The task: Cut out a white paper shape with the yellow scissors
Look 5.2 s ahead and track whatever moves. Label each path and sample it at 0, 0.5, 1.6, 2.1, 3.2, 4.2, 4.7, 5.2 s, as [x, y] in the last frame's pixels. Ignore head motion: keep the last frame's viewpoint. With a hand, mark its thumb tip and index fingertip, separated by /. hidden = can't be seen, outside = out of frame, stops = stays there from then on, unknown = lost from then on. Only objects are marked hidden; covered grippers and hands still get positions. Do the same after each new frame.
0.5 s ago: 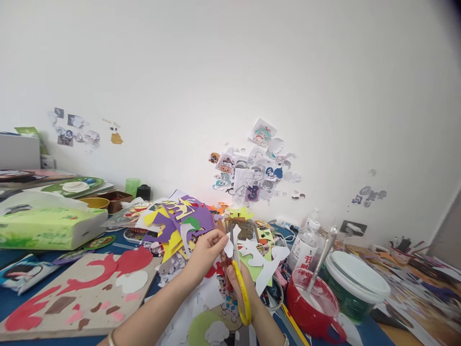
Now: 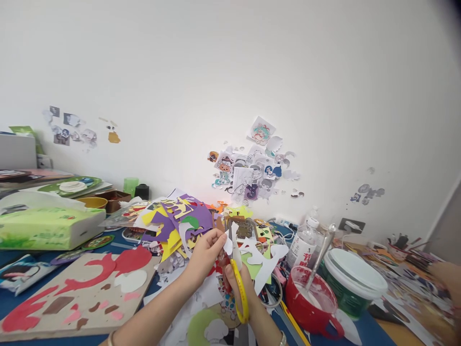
yellow-handled scissors: [238, 282] [239, 281] hidden [241, 273] stops
small white paper shape: [228, 243] [226, 246] [227, 238] [227, 245] [222, 234] [221, 232] [220, 231] [220, 236]

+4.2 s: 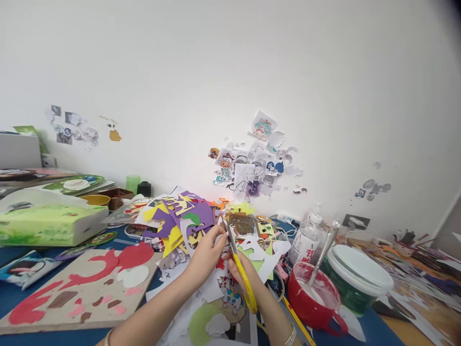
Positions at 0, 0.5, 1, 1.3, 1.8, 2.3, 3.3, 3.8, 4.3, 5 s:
yellow-handled scissors: [241, 269] [240, 270] [241, 271] [240, 268] [239, 265] [234, 277] [235, 289] stops
small white paper shape: [221, 229] [220, 228] [220, 233] [216, 235] [213, 234] [213, 225] [234, 245] [229, 239] [228, 238] [233, 245]
left hand: [227, 232]/[225, 240] [226, 232]/[225, 240] [226, 234]/[227, 241] [224, 234]/[224, 241] [223, 233]/[223, 239] [215, 228]/[214, 221] [232, 251]/[238, 240] [229, 245]/[231, 236] [228, 242]/[229, 234] [232, 252]/[235, 246]
right hand: [229, 253]/[227, 251] [225, 258]/[224, 254] [226, 256]/[226, 248] [227, 261]/[228, 265] [227, 261]/[235, 269] [231, 263]/[235, 257] [240, 246]/[238, 257] unknown

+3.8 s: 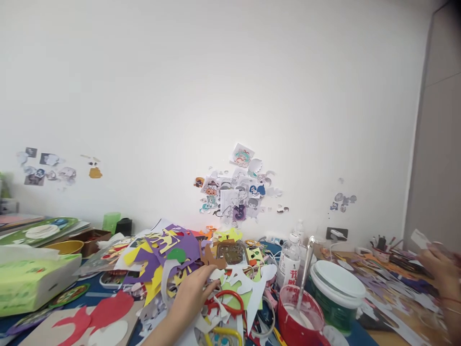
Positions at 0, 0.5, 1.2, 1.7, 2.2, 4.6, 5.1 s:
small white paper shape: [217, 274] [216, 272] [220, 280] [221, 286] [216, 277] hidden [211, 288]
left hand: [217, 280]/[219, 271] [216, 277]/[217, 268] [221, 288]/[223, 281] [225, 296]/[231, 288] [216, 271]/[217, 290] unknown

